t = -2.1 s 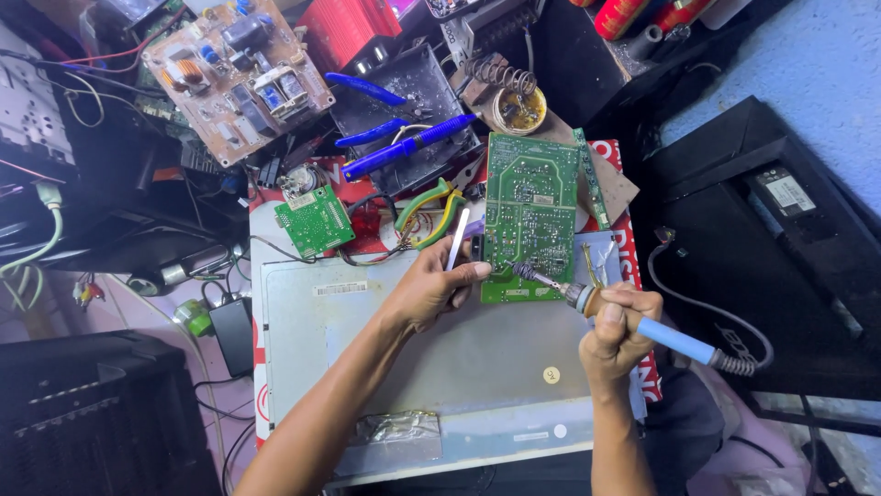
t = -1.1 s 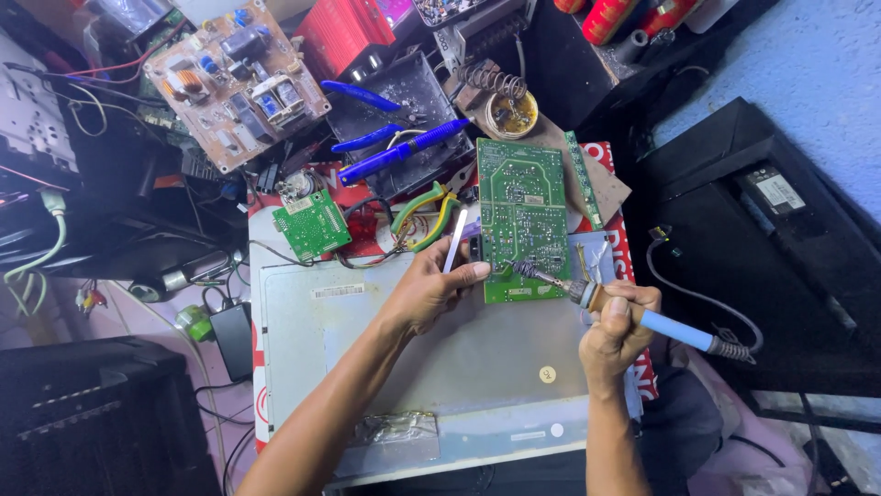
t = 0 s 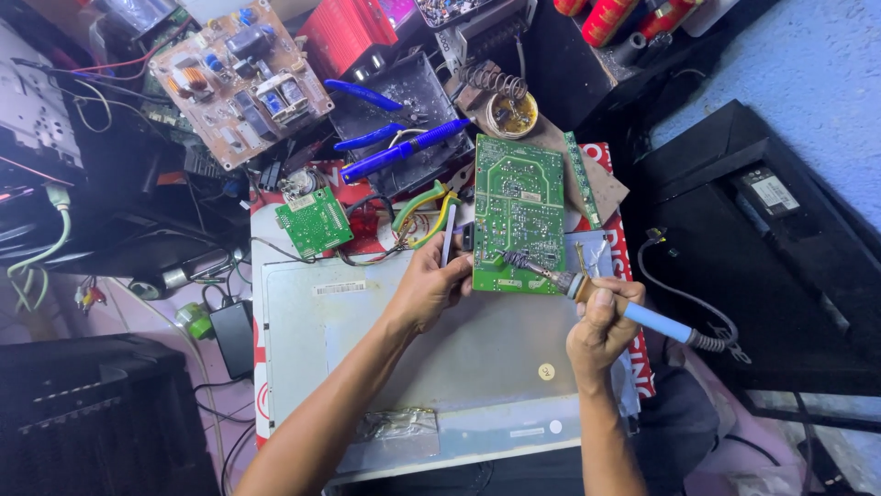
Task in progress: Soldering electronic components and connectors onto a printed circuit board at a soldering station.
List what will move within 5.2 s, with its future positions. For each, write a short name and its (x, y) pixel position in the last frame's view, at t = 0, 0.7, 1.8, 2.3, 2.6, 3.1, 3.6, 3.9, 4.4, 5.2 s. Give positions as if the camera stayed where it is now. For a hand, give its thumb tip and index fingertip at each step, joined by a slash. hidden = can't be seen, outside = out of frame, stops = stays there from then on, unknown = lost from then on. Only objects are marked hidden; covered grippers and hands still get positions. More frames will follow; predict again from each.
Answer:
blue-handled soldering iron: (607, 299) (597, 300) (606, 257) (594, 262) (611, 262) (606, 264) (604, 262) (599, 261) stops
left hand: (475, 258)/(467, 254) (475, 255)/(471, 259) (468, 239)/(468, 250) stops
right hand: (609, 290)/(596, 288) (598, 294)/(586, 288) (616, 245)/(598, 244) (606, 252)/(591, 252) (617, 250)/(599, 251) (614, 248)/(597, 255) (613, 248)/(595, 254) (607, 247)/(588, 255) (601, 250)/(585, 253) (604, 255)/(587, 254)

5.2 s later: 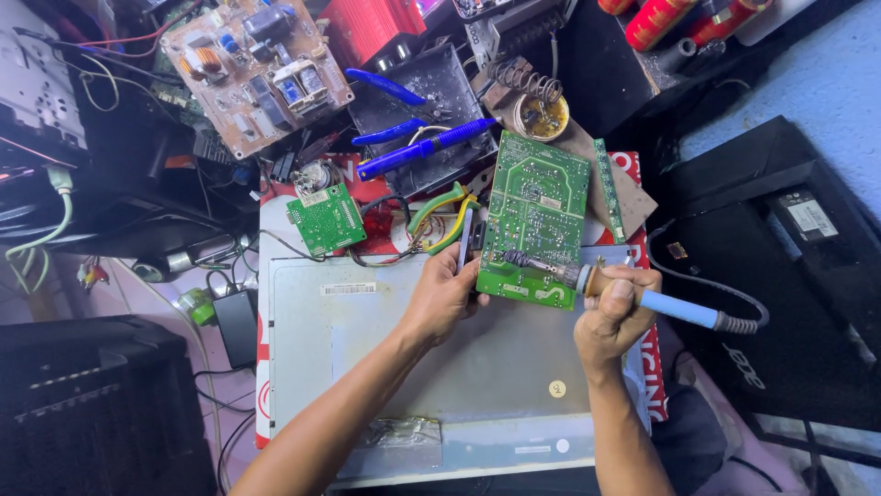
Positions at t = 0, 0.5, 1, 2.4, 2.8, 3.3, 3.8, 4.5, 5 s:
blue-handled soldering iron: (619, 291) (610, 309) (605, 319) (610, 297) (610, 295) (614, 290) (615, 289) (616, 286) (606, 290)
right hand: (628, 281)/(609, 276) (611, 296)/(599, 296) (603, 312)/(592, 302) (611, 292)/(597, 286) (615, 285)/(597, 282) (610, 282)/(595, 271) (614, 282)/(597, 273) (620, 276)/(600, 268) (607, 282)/(595, 273)

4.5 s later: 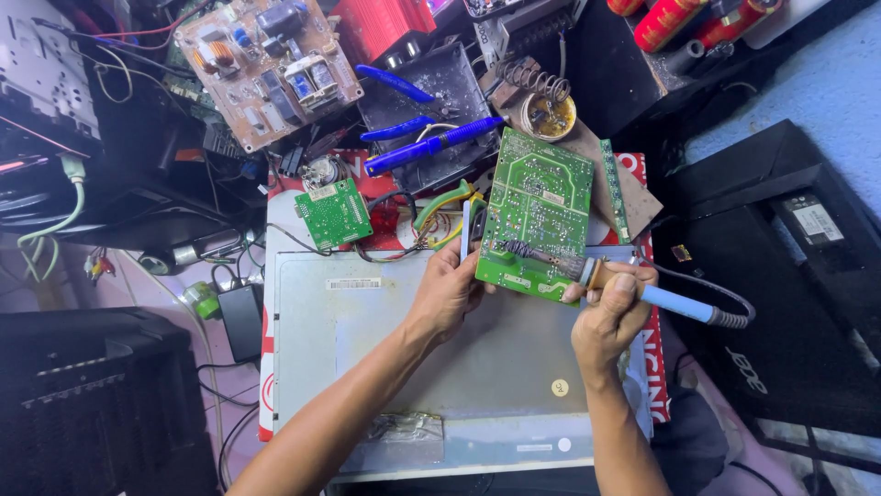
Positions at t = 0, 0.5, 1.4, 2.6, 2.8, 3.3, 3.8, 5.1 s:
blue-handled soldering iron: (621, 285) (611, 290) (587, 318) (611, 298) (614, 291) (609, 298) (622, 293) (639, 285)
right hand: (626, 276)/(605, 268) (612, 281)/(600, 273) (579, 310)/(580, 293) (610, 289)/(599, 277) (617, 283)/(605, 275) (612, 293)/(599, 284) (629, 279)/(606, 276) (654, 272)/(627, 277)

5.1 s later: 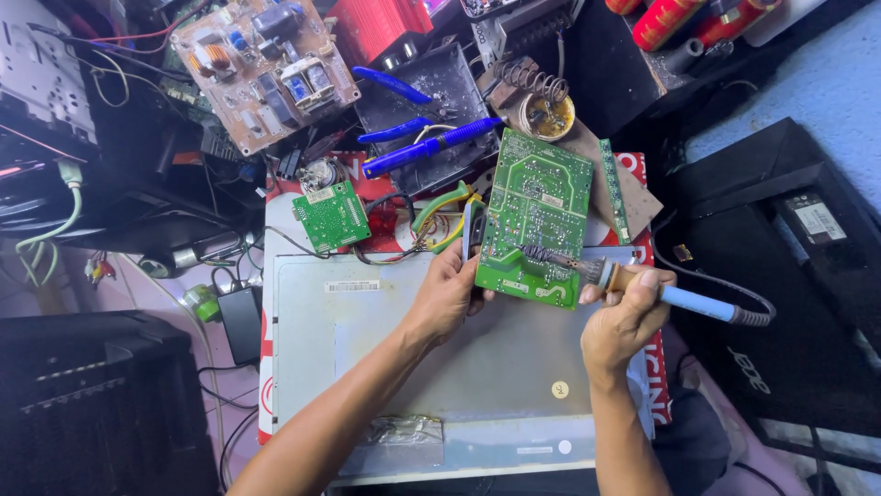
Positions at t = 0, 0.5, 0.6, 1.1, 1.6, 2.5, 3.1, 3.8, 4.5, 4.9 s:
large green circuit board: (535, 216) (535, 217) (536, 216) (538, 217) (538, 217) (536, 213) (537, 210) (572, 205) (625, 188) (577, 204)
blue-handled soldering iron: (637, 285) (636, 285) (636, 284) (642, 286) (642, 286) (639, 285) (587, 290) (637, 291) (699, 289) (642, 293)
metal tweezers: (467, 234) (466, 235) (467, 234) (469, 234) (468, 234) (467, 232) (464, 233) (486, 244) (492, 249) (476, 240)
left hand: (488, 250)/(489, 261) (489, 251)/(491, 261) (489, 250)/(491, 261) (489, 253)/(494, 262) (489, 252)/(494, 262) (488, 250)/(494, 256) (487, 251)/(497, 246) (507, 268)/(521, 242) (510, 271)/(522, 254) (502, 258)/(510, 246)
right hand: (652, 272)/(625, 277) (645, 270)/(619, 275) (646, 270)/(620, 275) (655, 273)/(628, 280) (653, 272)/(624, 280) (652, 274)/(627, 271) (550, 298)/(569, 277) (582, 273)/(634, 282) (656, 279)/(706, 290) (584, 277)/(652, 284)

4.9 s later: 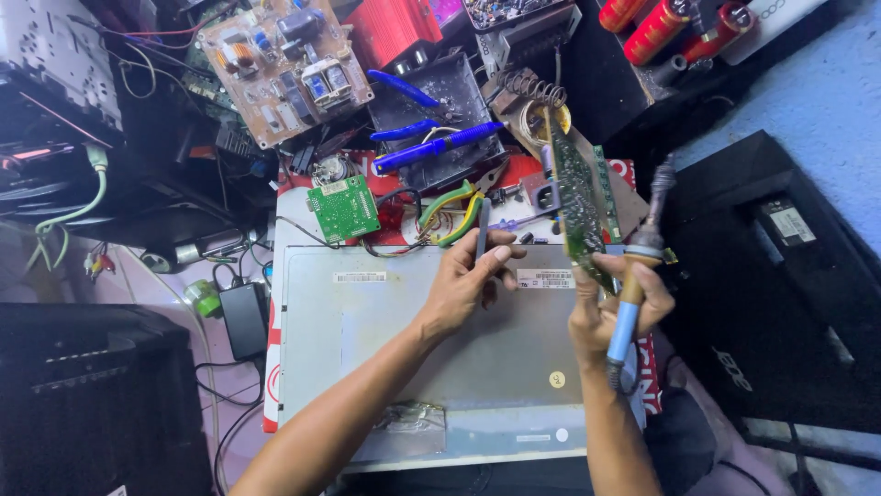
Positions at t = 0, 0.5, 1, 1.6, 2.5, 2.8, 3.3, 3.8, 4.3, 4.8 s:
large green circuit board: (575, 197) (539, 205) stops
blue-handled soldering iron: (636, 278) (574, 276) (562, 270) (587, 273) (619, 277) (618, 279) (615, 278) (614, 284) (612, 279) (607, 286)
metal tweezers: (482, 230) (465, 224) stops
left hand: (506, 246)/(513, 236) (487, 238)/(493, 241) (489, 240)/(494, 245) (489, 236)/(493, 247) stops
right hand: (582, 265)/(645, 269) (523, 267)/(561, 262) (516, 278)/(549, 263) (566, 285)/(574, 266) (629, 274)/(622, 269) (634, 276)/(614, 275) (627, 272)/(611, 274) (603, 267)/(603, 274) (610, 263)/(603, 272) (602, 273)/(598, 275)

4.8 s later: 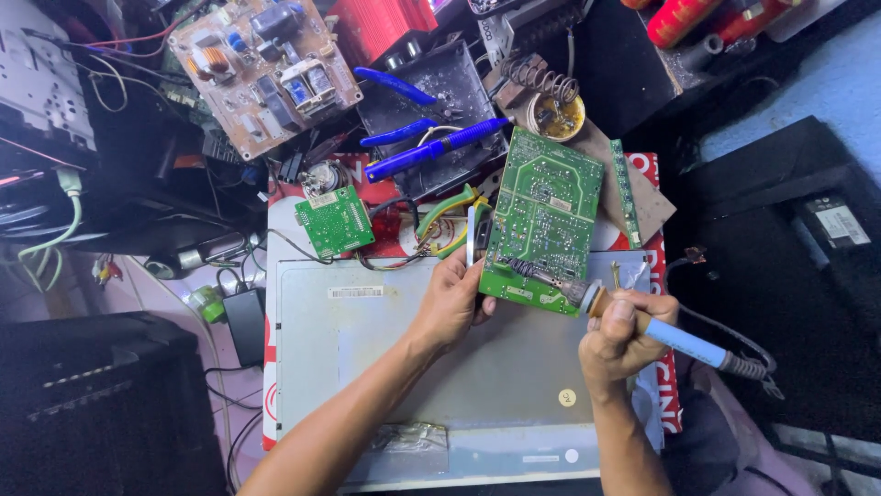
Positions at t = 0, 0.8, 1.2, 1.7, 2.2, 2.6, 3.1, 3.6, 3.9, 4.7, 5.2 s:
blue-handled soldering iron: (626, 314) (626, 318) (623, 319) (627, 312) (616, 324) (608, 335) (608, 334) (605, 336) (605, 342) (614, 327) (621, 329)
right hand: (621, 300)/(617, 299) (630, 305)/(626, 304) (621, 301)/(623, 298) (629, 299)/(622, 297) (615, 310)/(614, 307) (605, 323)/(609, 320) (605, 323)/(609, 316) (599, 326)/(603, 320) (597, 329)/(605, 323) (606, 319)/(609, 306) (611, 317)/(618, 312)

